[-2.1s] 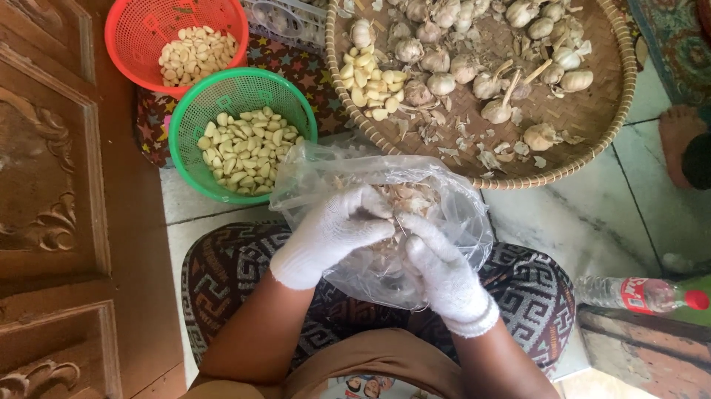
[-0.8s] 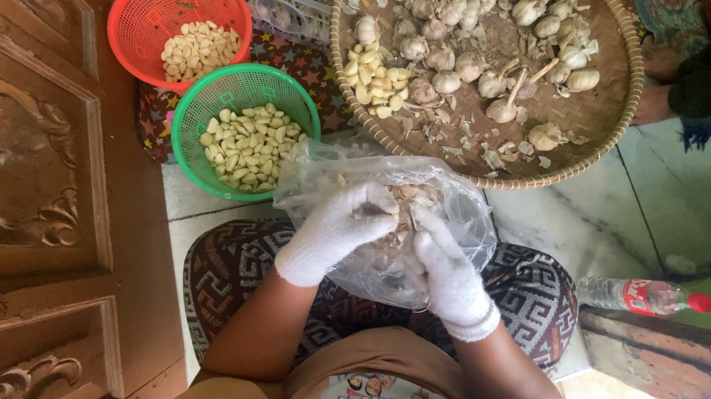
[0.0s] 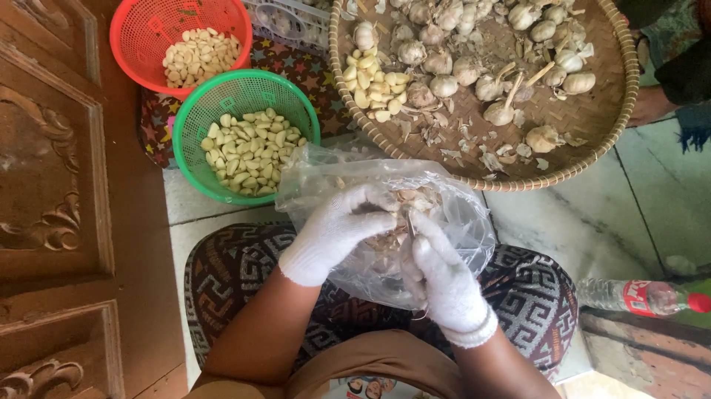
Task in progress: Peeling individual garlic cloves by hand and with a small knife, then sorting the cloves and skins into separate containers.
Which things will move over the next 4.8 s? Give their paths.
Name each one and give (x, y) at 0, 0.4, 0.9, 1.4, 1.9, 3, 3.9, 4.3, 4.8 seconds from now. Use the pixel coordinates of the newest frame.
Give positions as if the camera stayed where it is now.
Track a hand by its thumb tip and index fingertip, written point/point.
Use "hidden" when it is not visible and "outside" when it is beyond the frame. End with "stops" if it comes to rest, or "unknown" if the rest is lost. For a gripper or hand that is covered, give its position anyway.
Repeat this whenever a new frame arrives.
right hand: (419, 237)/(402, 207) (415, 243)/(405, 212) (415, 243)/(403, 207) (418, 241)/(407, 214) (419, 243)/(411, 216) (415, 252)/(413, 221) (412, 250)/(402, 228) (416, 239)/(408, 210) (422, 242)/(410, 214)

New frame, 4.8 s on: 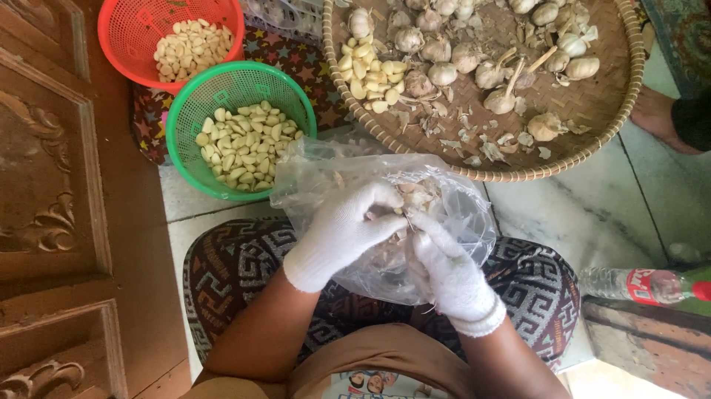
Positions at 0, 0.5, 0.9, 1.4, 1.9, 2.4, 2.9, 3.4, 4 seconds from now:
small garlic clove: (401, 212) (403, 207) (399, 212) (401, 216) (403, 210) (405, 204) (380, 191) hidden hidden
left hand: (405, 216)/(400, 196) (404, 215)/(406, 206) (401, 220)/(402, 204) (407, 223)/(402, 206) (407, 217)/(404, 204) (399, 208)/(405, 199) (378, 188)/(388, 186) (75, 52)/(55, 29) (277, 233)/(276, 193)
right hand: (421, 237)/(409, 209) (429, 229)/(418, 203) (422, 239)/(407, 208) (419, 248)/(408, 216) (421, 243)/(407, 207) (422, 239)/(411, 203) (427, 235)/(419, 200) (417, 252)/(418, 215) (526, 166)/(535, 139)

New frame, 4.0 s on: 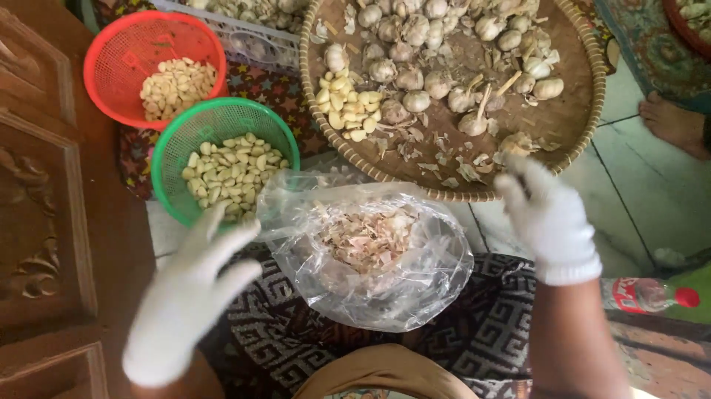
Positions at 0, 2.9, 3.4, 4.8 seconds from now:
garlic bulb: hidden (435, 43) (401, 241) (343, 247)
right hand: (504, 184)/(510, 157) (447, 24)/(444, 14) (441, 234)/(438, 222) (410, 244)/(400, 221)

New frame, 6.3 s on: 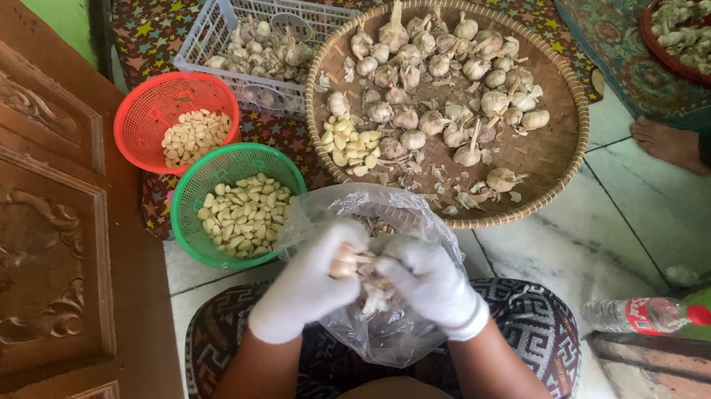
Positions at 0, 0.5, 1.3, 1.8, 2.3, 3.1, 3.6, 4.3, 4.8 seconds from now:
small knife with pink handle: hidden hidden (406, 316) (405, 299) (404, 285) (476, 247) (410, 288) (414, 280) (392, 280)
garlic bulb: (347, 262) (321, 233) (365, 259) (375, 276) (369, 263) (430, 169) stops
garlic clove: hidden hidden hidden hidden hidden hidden (378, 266) (367, 240) (371, 227)
left hand: (346, 276)/(362, 244) (327, 253)/(326, 193) (378, 294)/(385, 228) (391, 292)/(385, 258) (385, 284)/(388, 223) (378, 266)/(372, 243) (384, 280)/(385, 257) (370, 244)/(363, 244) (370, 238)/(379, 205)
right hand: (380, 266)/(391, 278) (395, 241)/(393, 220) (375, 277)/(367, 254) (397, 260)/(381, 258) (367, 269)/(366, 264) (464, 224)/(448, 205) (387, 263)/(374, 234) (406, 252)/(399, 238) (396, 249)/(366, 267)

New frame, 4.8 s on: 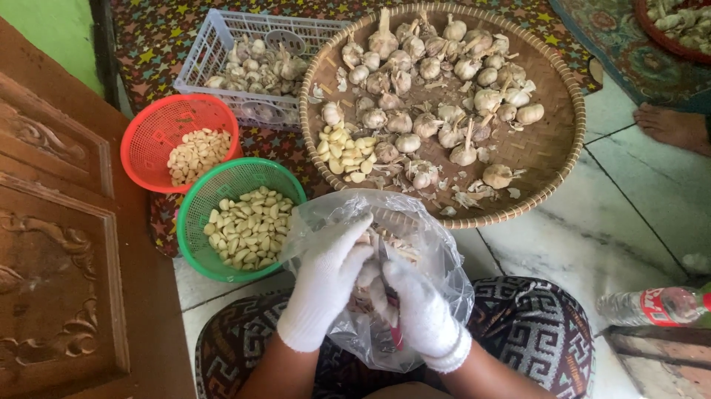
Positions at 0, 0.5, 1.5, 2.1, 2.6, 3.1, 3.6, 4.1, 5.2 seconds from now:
small knife with pink handle: (389, 290) (376, 258) (378, 253) (375, 255) (371, 254) hidden hidden hidden hidden
garlic clove: (366, 238) (365, 248) (367, 248) (366, 251) (363, 251) (363, 256) (364, 254) stops
left hand: (365, 250)/(372, 217) (369, 253)/(371, 242) (372, 256)/(367, 246) (366, 259)/(369, 255) (364, 260)/(367, 256) (364, 259)/(368, 250) (354, 245)/(367, 239) (356, 245)/(366, 249) (357, 246)/(361, 252)
right hand: (390, 259)/(362, 278) (386, 274)/(374, 243) (385, 276)/(380, 237) (374, 267)/(377, 246) (372, 264)/(373, 252) (368, 260)/(375, 255) (390, 247)/(381, 239) (383, 281)/(373, 248) (385, 279)/(371, 247)

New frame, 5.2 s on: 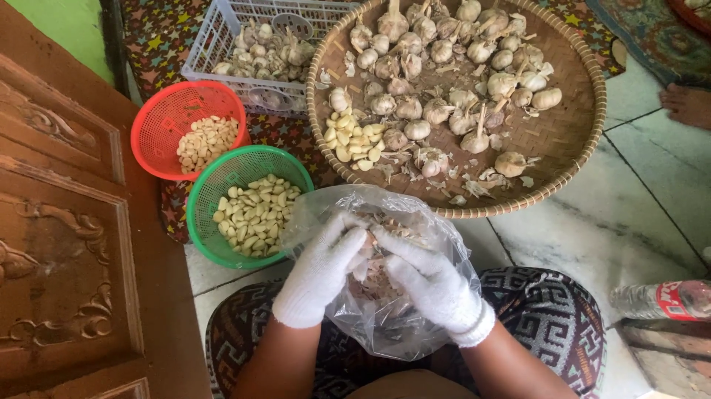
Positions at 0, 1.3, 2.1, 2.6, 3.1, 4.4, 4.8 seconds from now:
pinkish garlic clove: hidden hidden hidden hidden hidden (340, 214) (358, 231)
left hand: (364, 232)/(369, 239) (364, 234)/(371, 239) (382, 255)/(383, 234) (381, 254)/(389, 228) (381, 261)/(388, 223) (342, 220)/(348, 200) (353, 229)/(366, 215)
right hand: (392, 266)/(378, 233) (393, 264)/(381, 239) (395, 259)/(371, 237) (398, 253)/(384, 226) (411, 241)/(399, 218) (393, 208)/(384, 186) (389, 253)/(369, 226)

